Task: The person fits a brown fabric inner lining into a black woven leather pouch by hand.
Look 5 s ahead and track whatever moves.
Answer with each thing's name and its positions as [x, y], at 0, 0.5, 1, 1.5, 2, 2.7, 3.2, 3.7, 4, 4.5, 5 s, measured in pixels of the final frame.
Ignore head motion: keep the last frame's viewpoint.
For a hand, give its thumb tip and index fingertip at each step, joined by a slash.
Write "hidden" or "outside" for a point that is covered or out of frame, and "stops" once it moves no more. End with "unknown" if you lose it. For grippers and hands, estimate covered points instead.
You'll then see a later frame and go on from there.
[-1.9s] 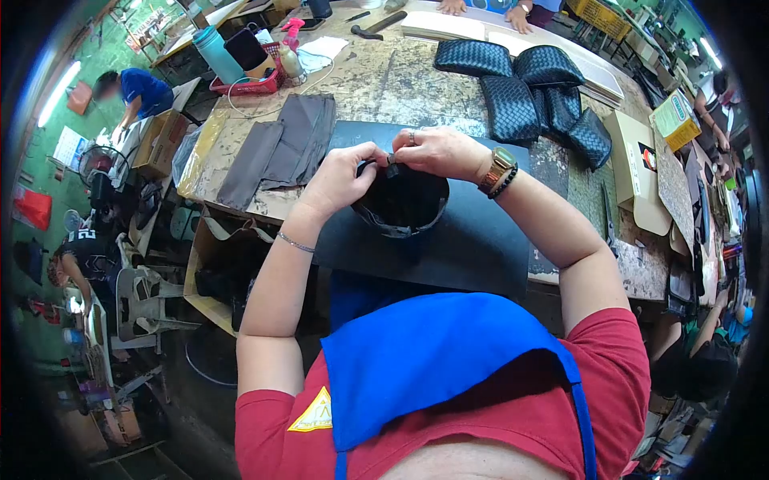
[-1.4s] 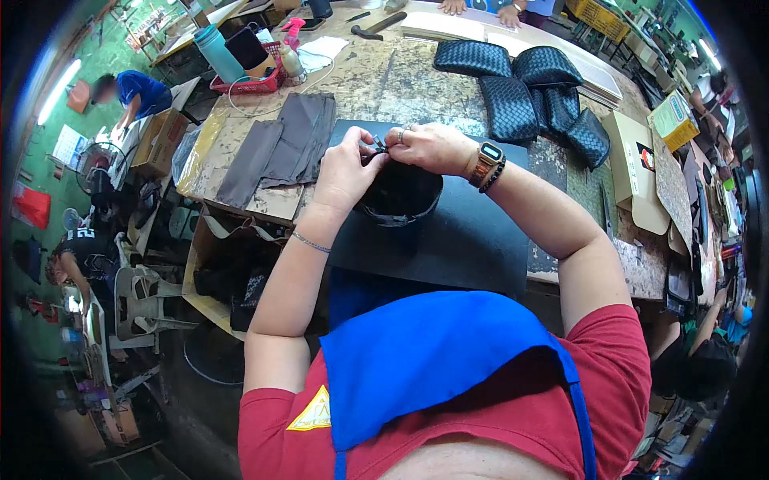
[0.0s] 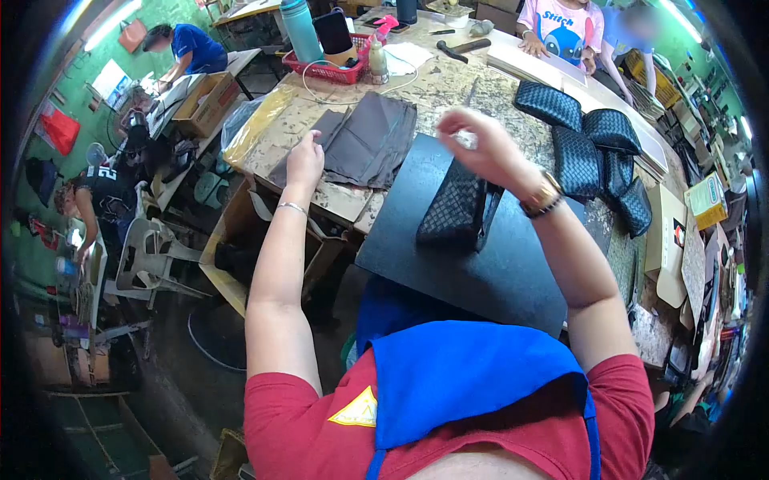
black woven leather pouch: [460, 204] [460, 204] [460, 204] [460, 204] [460, 204] [460, 204] [460, 204] [460, 204] [460, 204] [468, 210] [459, 237]
brown fabric lining: [317, 134] [317, 133] [332, 194] [341, 186] [390, 189] [438, 169] [459, 159] [560, 204] [586, 190] [578, 172] [450, 189]
left hand: [318, 145]/[318, 136] [314, 152]/[311, 150] [321, 162]/[319, 163] [344, 163]/[340, 160] [380, 153]/[379, 150] [393, 132]/[399, 129] [414, 128]/[420, 108] [546, 154]/[570, 145] [569, 131]/[567, 108] [440, 168]/[453, 148] [454, 247]/[454, 228]
right hand: [444, 140]/[441, 129] [309, 138]/[318, 150] [331, 160]/[332, 161] [350, 169]/[356, 165] [420, 165]/[418, 148] [473, 150]/[480, 134] [495, 149]/[475, 134] [567, 190]/[523, 149] [632, 191]/[590, 154] [573, 125]/[567, 105] [456, 209]/[453, 203]

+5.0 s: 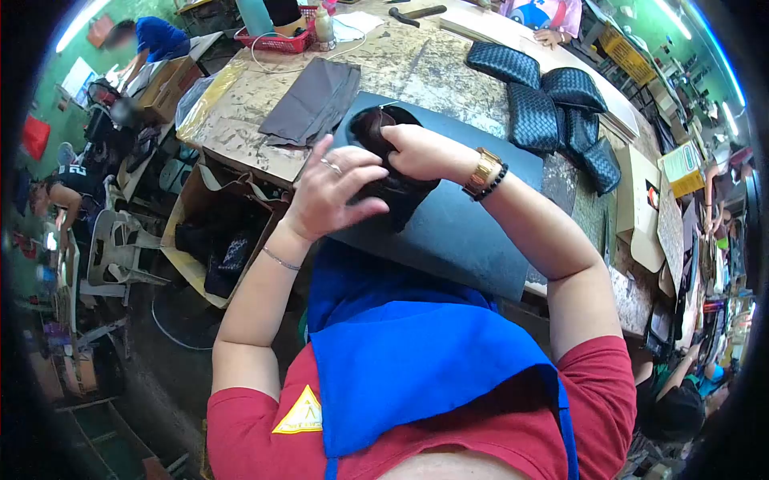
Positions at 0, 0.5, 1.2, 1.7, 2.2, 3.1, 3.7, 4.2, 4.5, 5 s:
black woven leather pouch: [394, 186] [377, 189] [367, 193] [374, 179] [381, 178] [388, 180] [395, 180] [397, 143] [415, 135] [395, 150]
brown fabric lining: [377, 132] [367, 146] [366, 171] [377, 167] [381, 162] [389, 164] [398, 167] [404, 141] [416, 134] [393, 142]
left hand: [382, 192]/[380, 170] [373, 194]/[364, 190] [347, 150]/[341, 142] [355, 146]/[352, 142] [356, 141]/[351, 140] [361, 138]/[356, 138] [373, 134]/[357, 130] [404, 425]/[575, 422] [412, 461]/[545, 431] [372, 154]/[338, 91]
right hand: [389, 157]/[388, 151] [382, 167]/[380, 164] [366, 148]/[375, 146] [380, 137]/[384, 131] [381, 135]/[388, 132] [389, 135]/[395, 127] [394, 142]/[394, 131] [437, 118]/[443, 106] [455, 142]/[455, 137] [416, 195]/[415, 184]

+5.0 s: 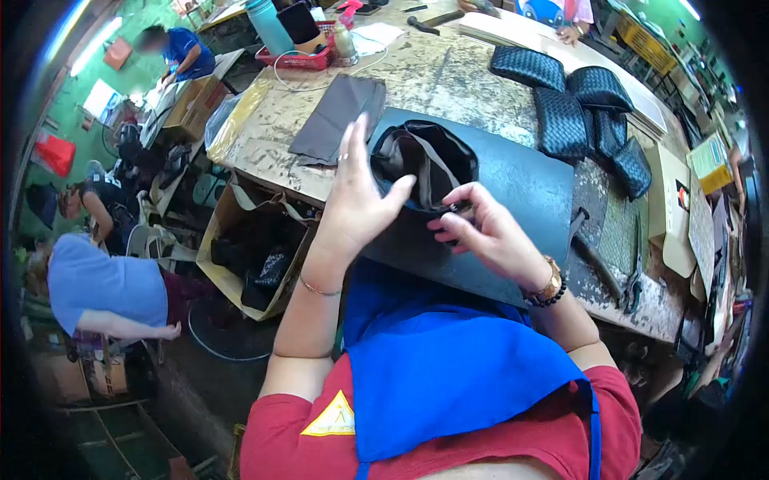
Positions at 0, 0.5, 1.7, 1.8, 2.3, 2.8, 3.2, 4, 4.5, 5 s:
black woven leather pouch: [423, 170] [426, 205] [437, 211] stops
brown fabric lining: [421, 164] [419, 183] [426, 180] [426, 177] [422, 164] [421, 154] [426, 164] [427, 160] [435, 173] [430, 184]
left hand: [401, 177]/[362, 115] [385, 186]/[370, 138] [411, 162]/[415, 164] [416, 168]/[417, 165] [438, 188]/[413, 139] [431, 181]/[423, 155] [408, 178]/[403, 162] [442, 182]/[430, 166] [401, 175]/[407, 163] [411, 167]/[407, 160]
right hand: [446, 217]/[445, 205] [421, 146]/[414, 132] [435, 179]/[441, 149] [430, 193]/[439, 154] [440, 165]/[443, 148] [435, 173]/[439, 140] [440, 183]/[439, 155] [434, 174]/[444, 157] [449, 161]/[451, 145] [444, 161]/[448, 157]

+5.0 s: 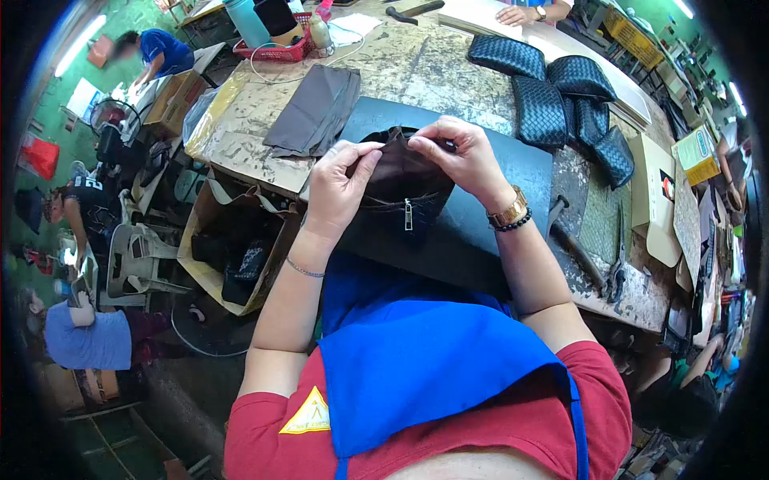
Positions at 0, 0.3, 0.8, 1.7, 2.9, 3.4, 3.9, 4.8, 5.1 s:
black woven leather pouch: [402, 198] [409, 194] [408, 195] [405, 193] [384, 195] [402, 179] [397, 171] [381, 177] [381, 180]
brown fabric lining: [399, 172] [403, 174] [406, 172] [407, 175] [387, 187] [408, 174] [398, 164] [385, 166] [384, 171]
left hand: [380, 155]/[376, 148] [375, 164]/[375, 157] [383, 147]/[383, 146] [389, 139]/[385, 135] [402, 134]/[400, 121] [399, 140]/[391, 129] [394, 138]/[381, 139] [380, 136]/[366, 134] [381, 142]/[373, 139]
right hand: [413, 148]/[418, 145] [412, 152]/[417, 147] [412, 144]/[417, 141] [409, 140]/[421, 140] [420, 138]/[428, 136] [417, 141]/[417, 131] [422, 136]/[422, 133] [417, 136]/[421, 139] [414, 142]/[415, 145]

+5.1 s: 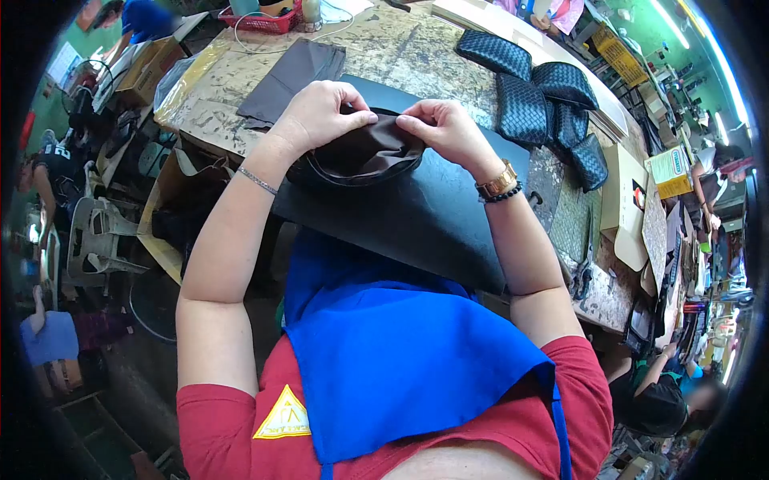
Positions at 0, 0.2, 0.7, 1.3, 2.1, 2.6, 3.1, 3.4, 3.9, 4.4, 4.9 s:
black woven leather pouch: [361, 158] [358, 166] [366, 177] [365, 178] [366, 182] [370, 186] [374, 192] [374, 195] [377, 195] [373, 195] [384, 209]
brown fabric lining: [365, 149] [361, 156] [373, 171] [368, 171] [368, 179] [374, 181] [373, 189] [372, 191] [375, 193] [372, 192] [384, 207]
left hand: [366, 118]/[357, 116] [355, 128]/[353, 124] [356, 160]/[346, 154] [345, 139]/[334, 141] [349, 143]/[341, 145] [346, 148]/[340, 145] [352, 151]/[346, 145] [343, 147]/[337, 144] [346, 156]/[335, 139] [334, 164]/[334, 160] [348, 154]/[345, 152]
right hand: [400, 122]/[400, 126] [408, 136]/[409, 139] [413, 138]/[414, 141] [414, 156]/[412, 157] [399, 155]/[399, 152] [395, 149]/[395, 146] [380, 147]/[382, 145] [373, 148]/[376, 144] [365, 145]/[368, 140] [364, 153]/[367, 150] [361, 158]/[365, 152]

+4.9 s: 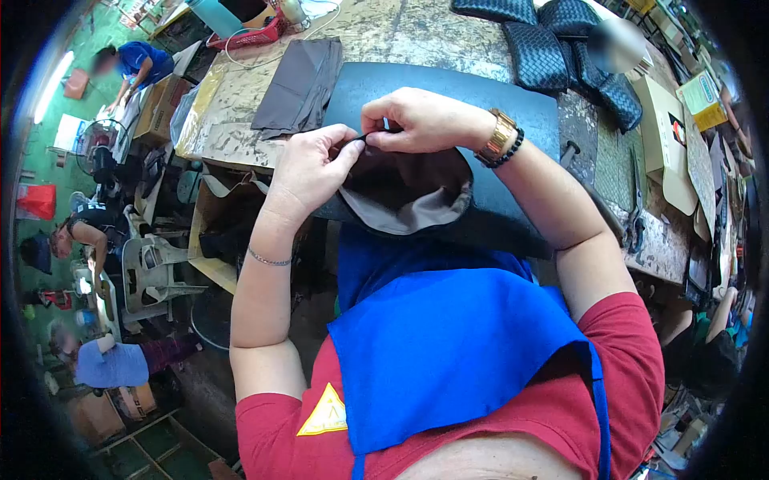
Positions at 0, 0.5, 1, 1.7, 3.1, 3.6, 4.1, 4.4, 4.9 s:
black woven leather pouch: [406, 192] [406, 178] [409, 182] [410, 183] [419, 171] [441, 144] stops
brown fabric lining: [405, 190] [417, 165] [416, 165] [416, 165] [422, 160] [480, 112] stops
left hand: [358, 144]/[356, 142] [382, 182]/[356, 128] [380, 182]/[357, 130] [378, 179]/[359, 130] [380, 170]/[350, 115] unknown
right hand: [371, 145]/[375, 137] [477, 184]/[461, 146] unknown

